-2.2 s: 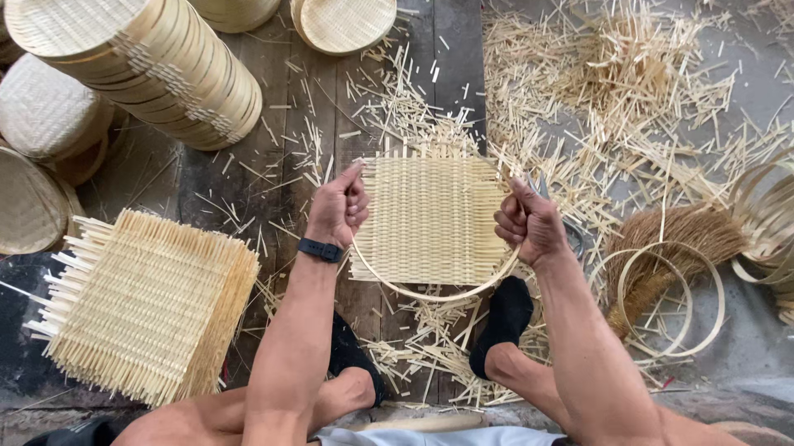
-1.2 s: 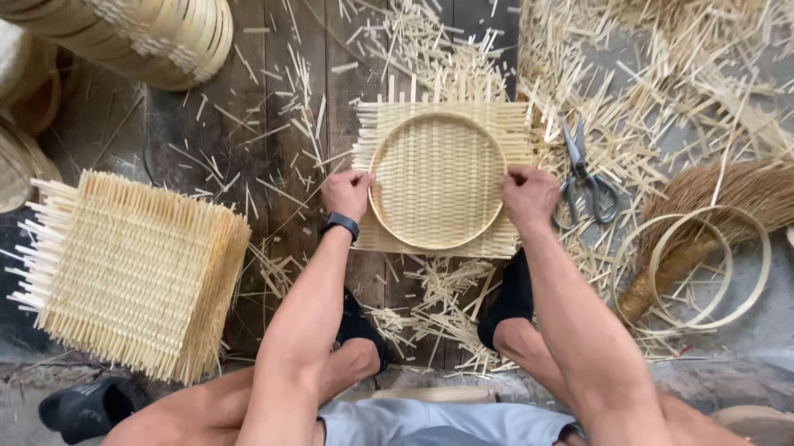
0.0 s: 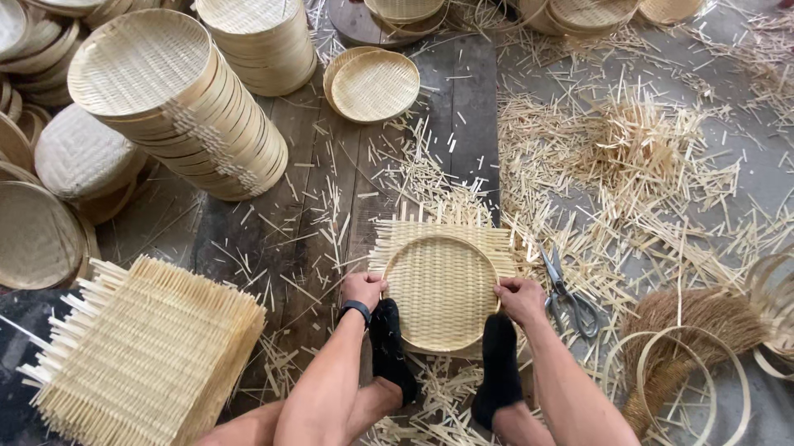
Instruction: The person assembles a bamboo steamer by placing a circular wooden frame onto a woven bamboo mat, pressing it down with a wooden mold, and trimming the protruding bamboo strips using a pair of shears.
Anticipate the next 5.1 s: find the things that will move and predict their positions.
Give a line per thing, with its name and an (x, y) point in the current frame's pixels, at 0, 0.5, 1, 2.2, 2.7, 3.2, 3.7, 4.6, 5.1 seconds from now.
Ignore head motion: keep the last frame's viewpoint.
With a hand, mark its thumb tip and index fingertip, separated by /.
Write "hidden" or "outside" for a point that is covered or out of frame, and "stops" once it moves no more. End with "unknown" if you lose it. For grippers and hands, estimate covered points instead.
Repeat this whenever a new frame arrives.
thin bamboo hoop frame: (440, 292) (449, 298) (450, 291) (450, 293) (448, 283) (457, 296) (456, 303) (483, 277) (445, 298)
woven bamboo mat: (442, 289) (448, 292) (450, 284) (450, 286) (446, 283) (455, 298) (457, 302) (485, 284) (447, 298)
left hand: (386, 285)/(381, 282) (418, 257)/(410, 247) (440, 234)/(444, 233) (440, 238)/(445, 237) (445, 233)/(444, 238) (458, 235)/(437, 252) (441, 233)/(428, 254) (477, 268)/(455, 261) (430, 325)/(418, 297)
right hand: (497, 289)/(503, 283) (443, 338)/(449, 285) (416, 348)/(425, 298) (424, 316)/(421, 303) (463, 240)/(457, 240) (485, 246)/(488, 271) (486, 244)/(487, 260) (662, 282)/(672, 296) (552, 332)/(576, 318)

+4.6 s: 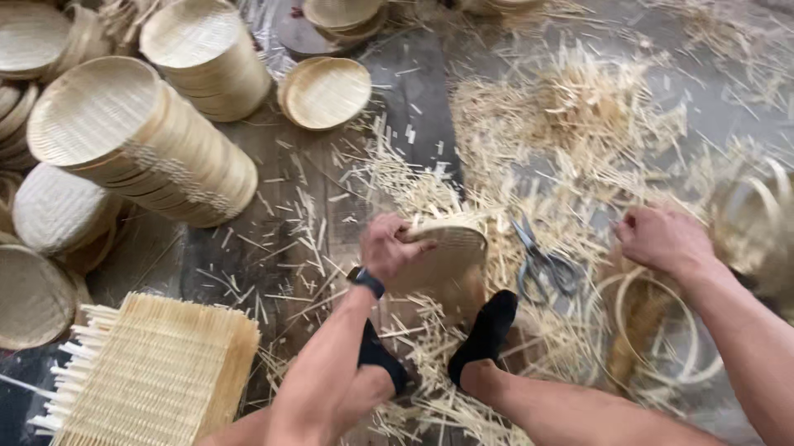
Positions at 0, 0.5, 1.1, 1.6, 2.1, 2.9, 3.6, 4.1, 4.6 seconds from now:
thin bamboo hoop frame: (437, 254) (413, 281) (421, 298) (421, 297) (428, 296) (423, 296) stops
woven bamboo mat: (437, 260) (413, 281) (422, 299) (421, 297) (427, 295) (422, 295) stops
round wooden mold with block handle: hidden (412, 280) (421, 297) (422, 296) (429, 296) (424, 296) stops
metal shears: (536, 258) (529, 265) (521, 282) (488, 292) (493, 288) (484, 281) (482, 277) (477, 274) (477, 281)
left hand: (429, 246)/(409, 243) (402, 308)/(387, 284) (436, 331)/(432, 263) (446, 322)/(418, 263) (443, 331)/(436, 264) (435, 333)/(434, 266) (443, 330)/(419, 266) (441, 324)/(404, 267) (438, 331)/(412, 264)
right hand: (605, 232)/(618, 244) (526, 298)/(548, 281) (508, 295)/(519, 303) (477, 304)/(490, 321) (493, 297)/(516, 294) (497, 285)/(508, 286) (492, 284)/(507, 280) (486, 286)/(508, 274) (486, 292)/(505, 286)

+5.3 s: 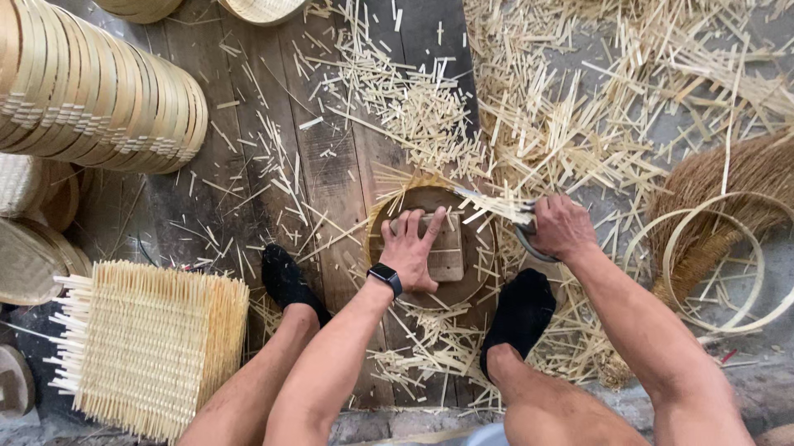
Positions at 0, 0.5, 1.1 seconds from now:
left hand: (431, 292)/(441, 209) (462, 259)/(401, 205) (437, 289)/(436, 207)

